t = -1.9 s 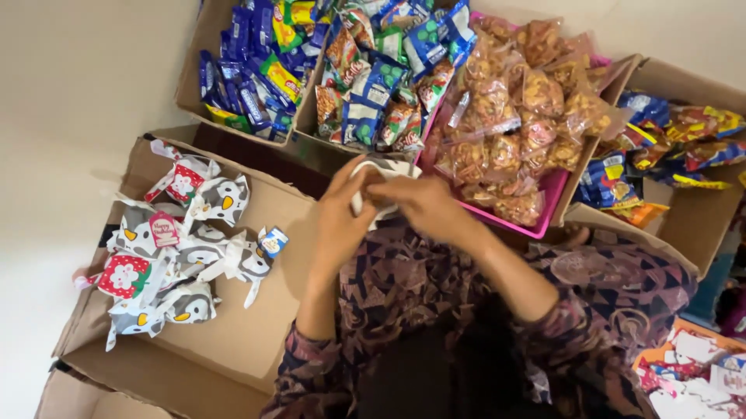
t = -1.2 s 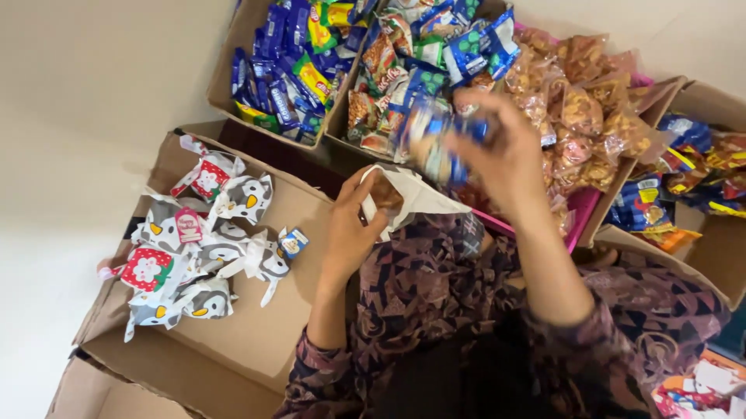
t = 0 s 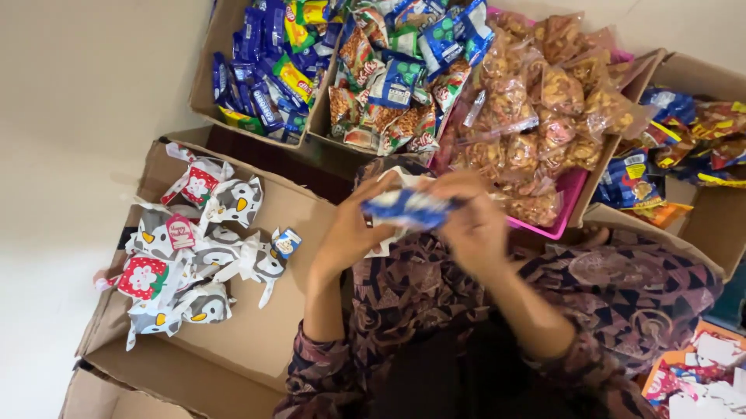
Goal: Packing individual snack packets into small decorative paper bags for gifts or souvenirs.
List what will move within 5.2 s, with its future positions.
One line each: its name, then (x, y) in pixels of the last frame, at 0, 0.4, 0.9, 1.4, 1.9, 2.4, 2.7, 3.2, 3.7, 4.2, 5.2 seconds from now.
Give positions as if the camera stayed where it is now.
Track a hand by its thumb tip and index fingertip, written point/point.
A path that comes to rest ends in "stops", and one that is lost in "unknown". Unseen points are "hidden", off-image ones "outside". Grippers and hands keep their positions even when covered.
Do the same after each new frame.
penguin print gift bag: (394, 192) (411, 197) (392, 178) (360, 180) (350, 185) (373, 171) (370, 169) (336, 125) (313, 61) (289, 100) (439, 359)
blue and green snack packet: hidden hidden hidden outside outside outside (320, 35) (355, 119) stops
yellow and green snack packet: (317, 12) (317, 12) (317, 12) (317, 12) (317, 12) (317, 12) (317, 12) (317, 12) (328, 33) (311, 122) (446, 338)
left hand: (387, 222)/(386, 171) (369, 215)/(383, 181) (385, 220)/(391, 178) (366, 208)/(365, 169) (309, 93)/(306, 75) (336, 0)/outside (328, 51)/(324, 38) (307, 62)/(298, 41) (325, 56)/(321, 54) (328, 148)/(283, 98) (425, 346)/(439, 318)
right hand: (424, 211)/(437, 195) (412, 212)/(408, 213) (402, 198)/(395, 187) (374, 176)/(369, 172) (358, 189)/(361, 186) (376, 182)/(376, 181) (375, 181)/(376, 178) (347, 127)/(349, 126) (331, 64)/(331, 58) (329, 116)/(324, 100) (448, 355)/(461, 333)

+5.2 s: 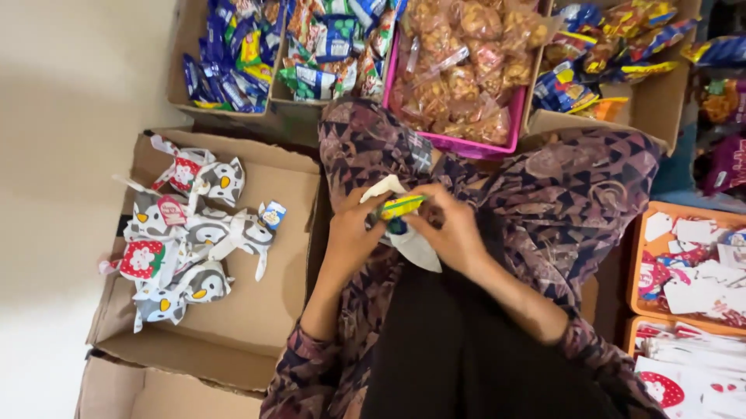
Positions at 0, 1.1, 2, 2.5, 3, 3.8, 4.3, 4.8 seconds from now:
penguin print gift bag: (399, 227) (376, 214) (395, 219) (438, 222) (491, 256) (574, 263) (495, 235) (438, 223)
yellow and green snack packet: (401, 207) (392, 223) (387, 217) hidden hidden hidden hidden hidden
pink and white gift tag: hidden hidden hidden hidden hidden (676, 261) (580, 228) (464, 188)
left hand: (386, 222)/(393, 194) (388, 231)/(393, 229) (379, 215)/(373, 186) (445, 220)/(433, 180) (483, 231)/(474, 239) (576, 243)/(558, 247) (500, 217)/(493, 204) (444, 193)/(431, 208)
right hand: (404, 219)/(410, 193) (402, 233)/(405, 226) (417, 215)/(415, 208) (439, 198)/(437, 189) (637, 217)/(642, 213) (673, 253)/(698, 238) (514, 176)/(520, 163) (484, 171)/(483, 161)

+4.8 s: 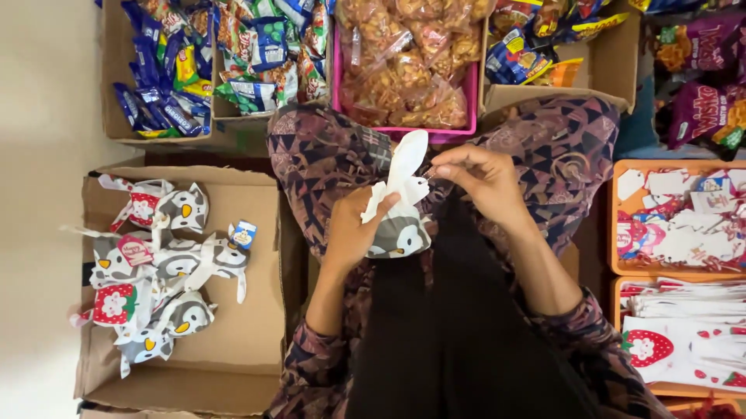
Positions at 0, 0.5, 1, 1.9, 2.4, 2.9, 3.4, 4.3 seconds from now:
penguin print gift bag: (397, 228) (398, 197) (402, 203) (405, 203) (394, 213) (391, 218) (396, 211) (397, 211)
pink and white gift tag: (417, 189) (427, 172) (418, 188) (387, 202) hidden hidden hidden hidden
left hand: (397, 197)/(389, 213) (394, 190)/(400, 187) (403, 199)/(394, 184) (406, 236)/(399, 230) (395, 221)/(388, 217) (373, 203)/(380, 196) (388, 211)/(379, 188) (348, 223)/(366, 215)
right hand: (435, 168)/(432, 158) (438, 177)/(434, 162) (418, 195)/(411, 165) (418, 208)/(422, 199) (393, 209)/(387, 199) (400, 199)/(392, 194) (395, 195)/(400, 187) (402, 185)/(401, 163)

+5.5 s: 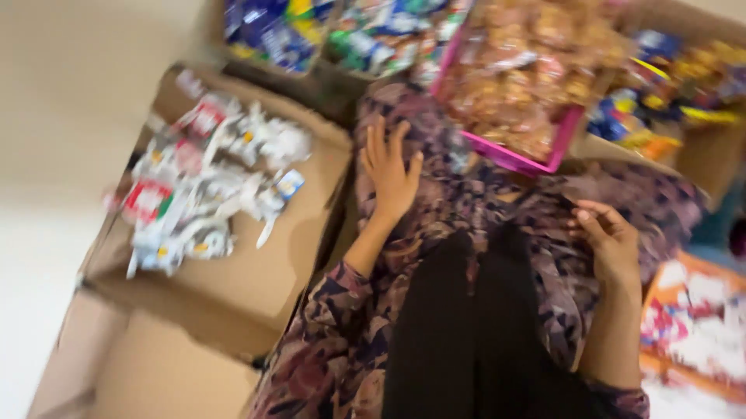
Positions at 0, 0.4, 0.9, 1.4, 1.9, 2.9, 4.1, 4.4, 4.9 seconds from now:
strawberry print gift bag: outside outside outside outside outside (585, 199) (564, 118) (510, 115) (443, 110)
clear packet of brown crackers: hidden hidden hidden hidden hidden hidden (526, 118) (499, 112) (457, 101)
left hand: (421, 153)/(405, 127) (461, 175)/(465, 160) (480, 170)/(460, 157) (478, 172)/(459, 158) (490, 182)/(478, 166) (533, 194)/(544, 180) (488, 146)/(503, 124) (465, 149)/(478, 119) (411, 128)/(426, 116)
right hand: (580, 213)/(581, 203) (692, 299)/(699, 294) outside outside outside (607, 214)/(614, 209) (531, 123)/(546, 105) (486, 131)/(472, 121) (422, 126)/(426, 116)

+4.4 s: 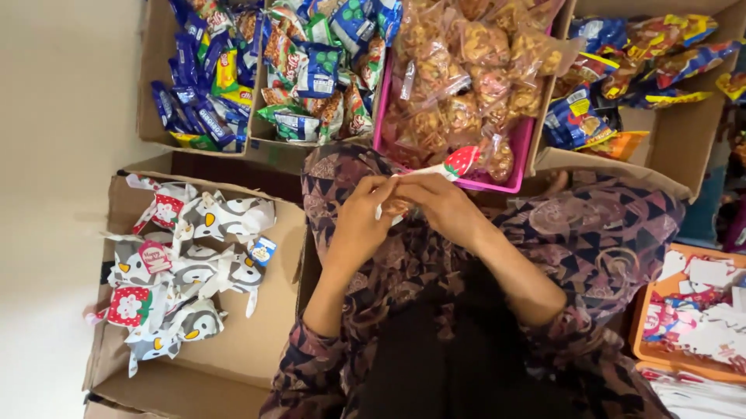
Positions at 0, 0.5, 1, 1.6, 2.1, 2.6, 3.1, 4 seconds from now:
strawberry print gift bag: (429, 175) (355, 181) (306, 181) (314, 185) (324, 168) (258, 191) (187, 99) (187, 147)
clear packet of brown crackers: (400, 199) (358, 193) (319, 187) hidden hidden hidden hidden hidden
orange and green snack packet: (359, 113) (359, 113) (333, 112) (335, 190) (331, 181) hidden hidden hidden
yellow and green snack packet: (192, 140) (192, 140) (192, 140) (192, 140) (192, 140) (192, 140) (167, 135) (235, 195)
left hand: (393, 216)/(399, 181) (327, 216)/(340, 200) (314, 208)/(307, 172) (309, 210)/(302, 173) (326, 211)/(338, 185) (306, 234)/(323, 232) (193, 136)/(186, 125) (204, 197)/(219, 186)
right hand: (408, 195)/(391, 189) (346, 199)/(348, 188) (328, 114)/(330, 109) (362, 179)/(346, 166) (348, 190)/(343, 190) (305, 177)/(308, 185) (209, 90)/(202, 72) (227, 138)/(213, 127)

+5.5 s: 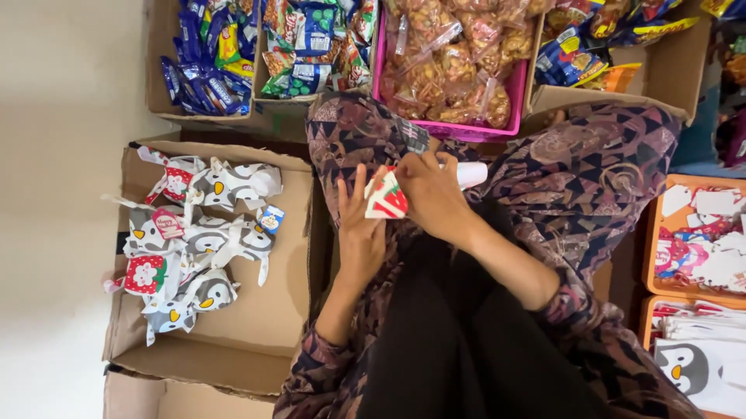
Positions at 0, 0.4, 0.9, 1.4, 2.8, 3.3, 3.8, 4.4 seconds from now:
strawberry print gift bag: (390, 193) (360, 187) (421, 186) (472, 234) (536, 227) (484, 224) (492, 202) (488, 206)
yellow and green snack packet: hidden (386, 184) (423, 206) hidden hidden hidden hidden hidden
pink and white gift tag: hidden hidden hidden hidden hidden (551, 235) (515, 201) (504, 209)
left hand: (383, 206)/(397, 183) (406, 214)/(365, 163) (435, 191)/(422, 165) (467, 216)/(453, 200) (544, 220)/(531, 204) (493, 201)/(494, 202) (504, 196)/(497, 198) (490, 196)/(488, 200)
right hand: (400, 194)/(403, 192) (376, 193)/(393, 174) (430, 181)/(435, 168) (608, 164)/(614, 154) (738, 206)/(733, 202) (527, 201)/(523, 200) (529, 174)/(515, 177) (503, 188)/(502, 190)

